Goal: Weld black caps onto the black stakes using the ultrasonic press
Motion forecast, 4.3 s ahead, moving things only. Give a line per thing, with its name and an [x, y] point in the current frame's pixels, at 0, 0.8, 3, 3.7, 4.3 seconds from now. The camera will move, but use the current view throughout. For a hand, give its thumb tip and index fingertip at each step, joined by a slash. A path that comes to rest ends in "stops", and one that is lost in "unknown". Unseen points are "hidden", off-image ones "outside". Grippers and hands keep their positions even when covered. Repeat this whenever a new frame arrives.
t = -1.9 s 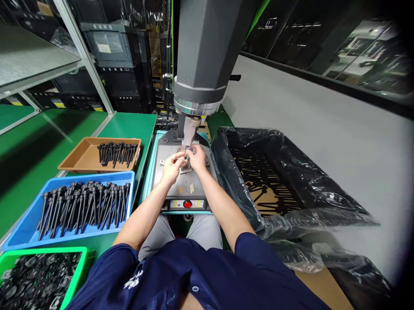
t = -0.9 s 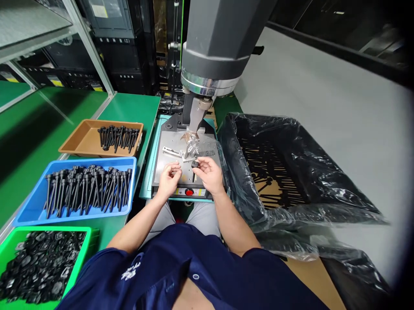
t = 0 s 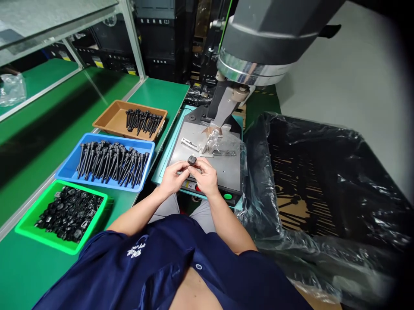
black plastic stake with cap: [191, 163] [110, 165] hidden hidden hidden
black plastic stake: hidden hidden hidden [339, 286] [214, 178]
left hand: [192, 170]/[193, 169] [113, 167]/[112, 166] [79, 199]/[77, 201] [93, 169]/[90, 169] [187, 164]/[186, 154]
right hand: [189, 167]/[188, 164] [183, 178]/[181, 176] unknown

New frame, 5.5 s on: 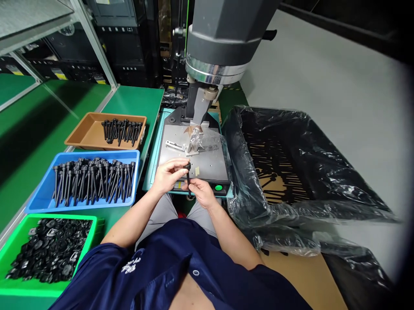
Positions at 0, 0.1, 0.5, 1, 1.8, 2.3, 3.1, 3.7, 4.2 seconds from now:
black plastic stake: [188, 178] [191, 181] [193, 181] [190, 161] [191, 142] stops
small black cap: [188, 165] [192, 169] [195, 168] [193, 143] [195, 129] stops
clear plastic film sheet: [198, 139] [198, 139] [198, 139] [198, 137] [198, 134] [197, 133] [202, 132] [201, 138] [201, 138]
left hand: [188, 172]/[188, 165] [190, 173]/[192, 167] [196, 172]/[198, 167] [189, 141]/[188, 132] [194, 127]/[191, 124] [191, 124]/[189, 121] [196, 140]/[192, 133] [198, 139]/[191, 130] [195, 138]/[190, 128]
right hand: [189, 184]/[186, 182] [194, 177]/[190, 170] [197, 169]/[193, 164] [192, 148]/[190, 145] [202, 132]/[199, 127] [194, 128]/[195, 126] unknown

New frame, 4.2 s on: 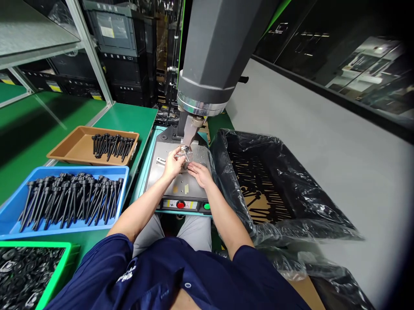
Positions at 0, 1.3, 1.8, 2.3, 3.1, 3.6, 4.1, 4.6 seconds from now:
left hand: [185, 157]/[181, 147] [151, 201]/[145, 192] [151, 201]/[145, 192] [153, 195]/[149, 187] [182, 155]/[182, 156] [184, 158]/[184, 155] [183, 166]/[184, 161] [179, 161]/[178, 155]
right hand: [192, 166]/[192, 163] [208, 206]/[219, 198] [207, 206]/[219, 198] [208, 206]/[219, 197] [211, 206]/[218, 198] [181, 179]/[178, 173] [186, 152]/[189, 146] [186, 147]/[186, 146]

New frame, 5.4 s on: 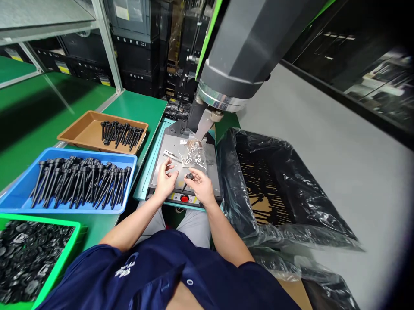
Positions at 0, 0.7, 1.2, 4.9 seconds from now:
black plastic stake: [187, 182] [180, 173] [169, 178] hidden
small black cap: [190, 176] [181, 170] [169, 175] hidden
left hand: [177, 171]/[171, 159] [180, 183]/[180, 181] [170, 182]/[172, 180] [179, 181]/[176, 178]
right hand: [185, 180]/[188, 172] [178, 177]/[180, 163] [166, 180]/[169, 167] unknown

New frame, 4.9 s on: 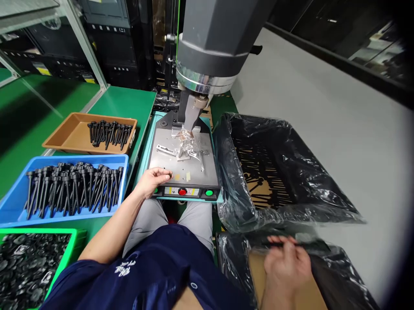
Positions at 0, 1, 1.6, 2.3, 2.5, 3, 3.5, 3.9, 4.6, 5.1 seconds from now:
black plastic stake: hidden [181, 185] [188, 202] [192, 175] [199, 168] [205, 133] [211, 152] [208, 162] [211, 181] [216, 185]
clear plastic film sheet: [188, 146] [188, 146] [188, 146] [185, 145] [185, 142] [184, 122] [188, 135] [189, 143] [183, 158] [187, 166]
left hand: [170, 177]/[168, 174] [174, 179]/[175, 176] [186, 186]/[189, 183] [164, 126]/[170, 130] [165, 124]/[174, 129] [166, 116]/[161, 113] [169, 131]/[161, 124] [169, 144]/[162, 135] [165, 182]/[161, 172] [167, 200]/[166, 190]

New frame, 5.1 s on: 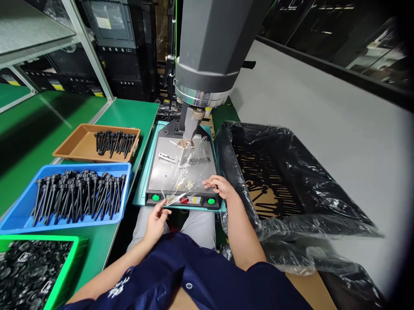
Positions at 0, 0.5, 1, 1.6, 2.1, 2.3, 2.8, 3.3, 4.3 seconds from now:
black plastic stake: [217, 193] [220, 210] [224, 183] [211, 167] [213, 172] [208, 168] [208, 162] [208, 161] [208, 148]
clear plastic film sheet: [188, 174] [193, 172] [194, 166] [189, 164] [190, 168] [189, 168] [183, 165] [183, 161] [180, 141]
left hand: [168, 208]/[167, 198] [167, 219]/[168, 208] [183, 158]/[182, 148] [173, 147]/[175, 144] [172, 154]/[173, 151] [173, 160]/[175, 157] [176, 145]/[172, 145] [180, 139]/[179, 141] [159, 108]/[160, 111]
right hand: [210, 183]/[209, 181] [212, 198]/[211, 195] [217, 157]/[217, 160] [203, 149]/[206, 147] [207, 147]/[203, 156] [204, 144]/[201, 150] [197, 144]/[200, 142] [197, 144]/[199, 140] [202, 129]/[209, 128]

